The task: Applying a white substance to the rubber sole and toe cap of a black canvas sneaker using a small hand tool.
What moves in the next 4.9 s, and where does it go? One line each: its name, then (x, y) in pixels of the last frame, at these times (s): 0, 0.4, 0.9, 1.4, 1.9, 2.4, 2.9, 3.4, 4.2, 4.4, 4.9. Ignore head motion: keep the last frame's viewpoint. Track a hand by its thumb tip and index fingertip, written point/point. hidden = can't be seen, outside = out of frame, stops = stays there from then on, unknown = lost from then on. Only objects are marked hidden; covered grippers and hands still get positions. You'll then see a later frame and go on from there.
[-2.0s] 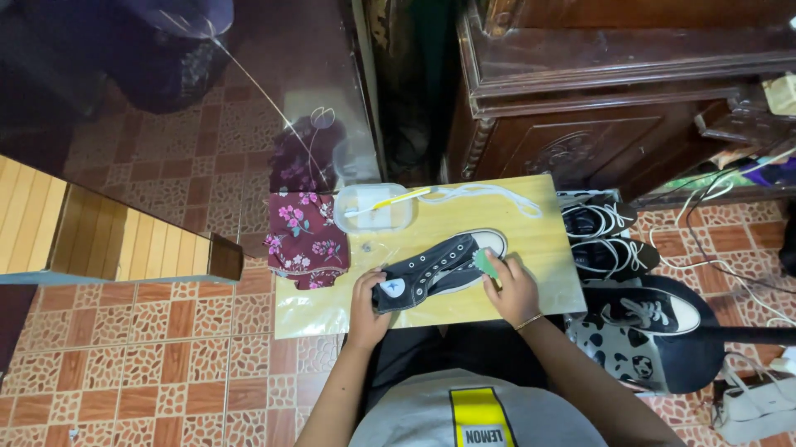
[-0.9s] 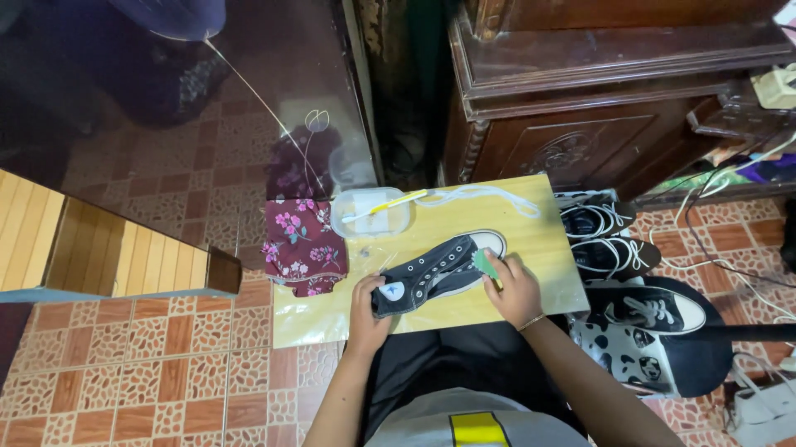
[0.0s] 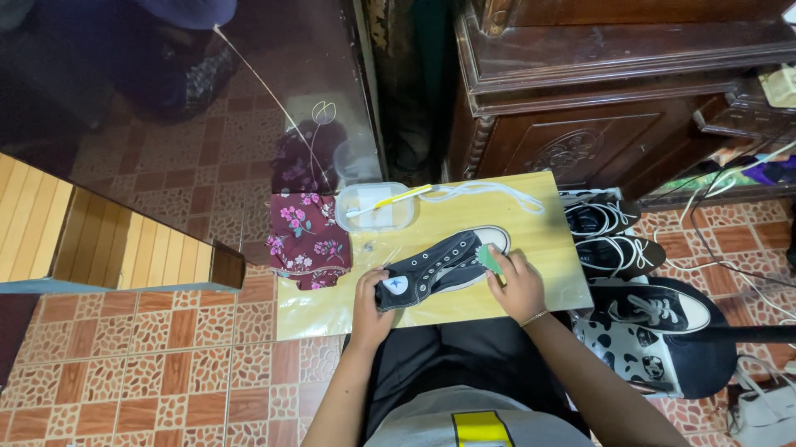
small green scrub brush: (489, 260) (488, 260) (489, 259) (505, 238) (500, 226) (468, 236) (507, 243) (507, 244) (509, 247) (508, 247) (491, 259)
right hand: (490, 271)/(490, 248) (488, 271)/(489, 247) (488, 271)/(490, 247) (506, 248)/(507, 226) (499, 234)/(498, 216) (471, 243)/(467, 227) (499, 249)/(500, 228) (502, 247)/(503, 228) (503, 250)/(503, 231) (503, 253)/(505, 230) (489, 268)/(490, 245)

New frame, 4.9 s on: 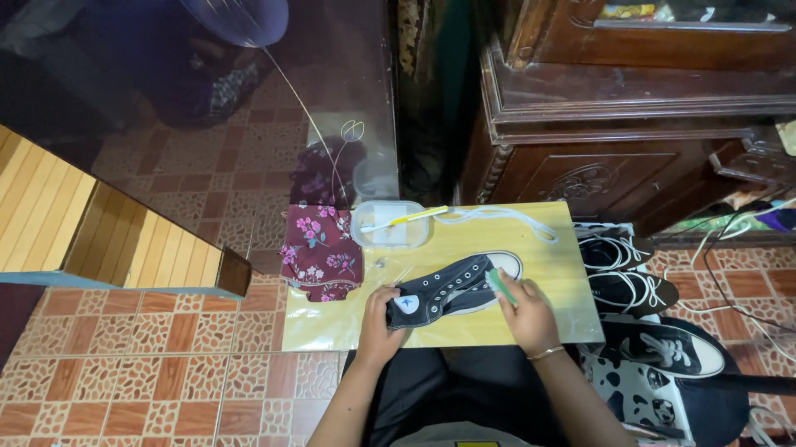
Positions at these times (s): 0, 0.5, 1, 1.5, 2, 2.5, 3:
small green scrub brush: (501, 287) (525, 280) (498, 300) (505, 263) (469, 263) (500, 254) (520, 254)
right hand: (499, 295)/(501, 273) (521, 289)/(524, 265) (499, 313)/(498, 290) (499, 268)/(498, 248) (468, 267)/(465, 254) (501, 262)/(501, 245) (519, 263)/(520, 244)

